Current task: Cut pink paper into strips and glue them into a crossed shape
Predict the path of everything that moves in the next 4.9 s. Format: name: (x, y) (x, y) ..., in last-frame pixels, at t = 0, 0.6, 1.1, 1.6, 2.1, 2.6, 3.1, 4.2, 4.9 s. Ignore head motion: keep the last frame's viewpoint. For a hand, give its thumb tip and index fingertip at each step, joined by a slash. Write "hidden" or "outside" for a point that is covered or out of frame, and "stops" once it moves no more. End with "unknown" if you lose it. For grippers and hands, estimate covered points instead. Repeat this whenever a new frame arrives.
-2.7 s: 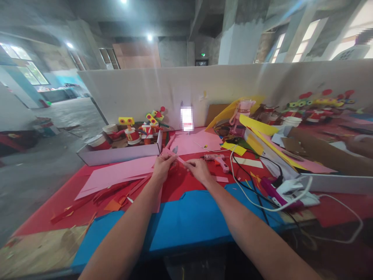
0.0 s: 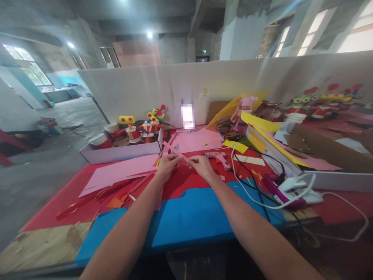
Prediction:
long narrow pink paper strip: (185, 159) (183, 158) (180, 157) (175, 152) (172, 150) (167, 149) (165, 149) (156, 147) (155, 148)
left hand: (185, 157)/(182, 162) (182, 155)/(179, 162) (182, 156)/(178, 162) (168, 149)/(167, 152) (163, 148)/(163, 150) (163, 148)/(163, 150) (164, 148)/(163, 150) (187, 160)/(185, 162) (184, 157)/(183, 161)
right hand: (185, 160)/(185, 165) (185, 161)/(185, 167) (185, 163)/(184, 161) (189, 157)/(191, 156) (193, 154)/(193, 154) (193, 154)/(194, 156) (194, 152)/(198, 156) (186, 159)/(188, 158) (186, 157)/(185, 161)

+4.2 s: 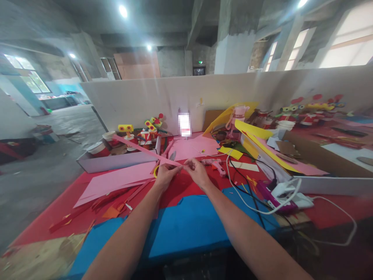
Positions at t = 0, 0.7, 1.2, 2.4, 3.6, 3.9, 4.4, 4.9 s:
long narrow pink paper strip: (154, 155) (153, 156) (154, 154) (157, 153) (166, 155) (168, 154) (168, 158) (168, 161)
right hand: (183, 166)/(185, 165) (183, 165)/(182, 168) (182, 168)/(182, 169) (184, 168)/(181, 171) (183, 170)/(181, 174) (183, 169)/(181, 173) (185, 169)/(184, 176) (183, 171)/(182, 171)

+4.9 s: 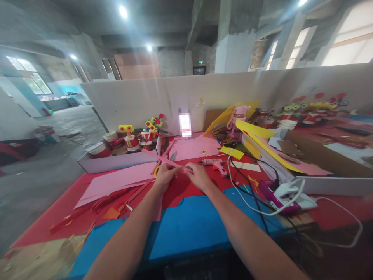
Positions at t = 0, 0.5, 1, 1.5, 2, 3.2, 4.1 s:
long narrow pink paper strip: (169, 162) (170, 159) (174, 161) (173, 160) (174, 164) (180, 170) (186, 178)
left hand: (184, 167)/(180, 172) (183, 167)/(180, 169) (181, 168)/(182, 164) (179, 168)/(183, 163) (181, 170)/(184, 166) (181, 170)/(183, 172) (183, 176)/(183, 180)
right hand: (184, 172)/(183, 172) (185, 168)/(184, 172) (189, 168)/(188, 171) (189, 168)/(188, 171) (189, 169)/(189, 171) (188, 171)/(185, 167) (192, 176)/(192, 178)

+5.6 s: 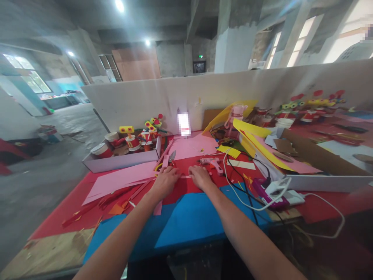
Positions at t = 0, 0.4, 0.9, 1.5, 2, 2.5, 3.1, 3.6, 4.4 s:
long narrow pink paper strip: (184, 177) (182, 166) (181, 161) (176, 164) (171, 162) (171, 161) (173, 163) (173, 163) (177, 160)
left hand: (178, 178)/(182, 178) (180, 166)/(182, 168) (174, 161)/(177, 164) (176, 163)/(176, 167) (173, 160)/(170, 168) (174, 161)/(174, 165) (179, 163)/(176, 169) (178, 163)/(176, 168) (174, 159)/(174, 164)
right hand: (192, 174)/(190, 175) (186, 167)/(184, 170) (179, 162)/(180, 168) (174, 170)/(178, 176) (178, 170)/(178, 166) (179, 166)/(179, 171) (179, 166)/(179, 169) (179, 168)/(180, 171) (180, 159)/(177, 167)

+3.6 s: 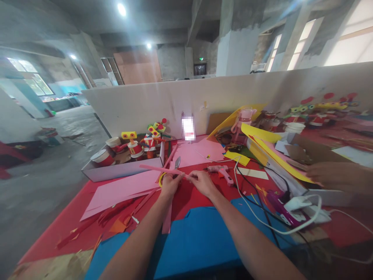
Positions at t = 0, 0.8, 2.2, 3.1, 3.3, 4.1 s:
right hand: (187, 177)/(187, 181) (188, 169)/(185, 176) (184, 178)/(187, 179) stops

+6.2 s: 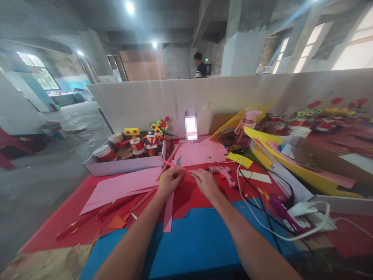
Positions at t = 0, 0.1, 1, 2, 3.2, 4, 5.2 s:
long narrow pink paper strip: (186, 170) (187, 171) (185, 175) (189, 174) (186, 172) (188, 178) (191, 186)
right hand: (192, 174)/(187, 173) (192, 175)/(186, 173) (187, 178)/(185, 183) (190, 172)/(187, 176) (187, 173)/(185, 175) (183, 177)/(184, 182) (182, 180)/(184, 185)

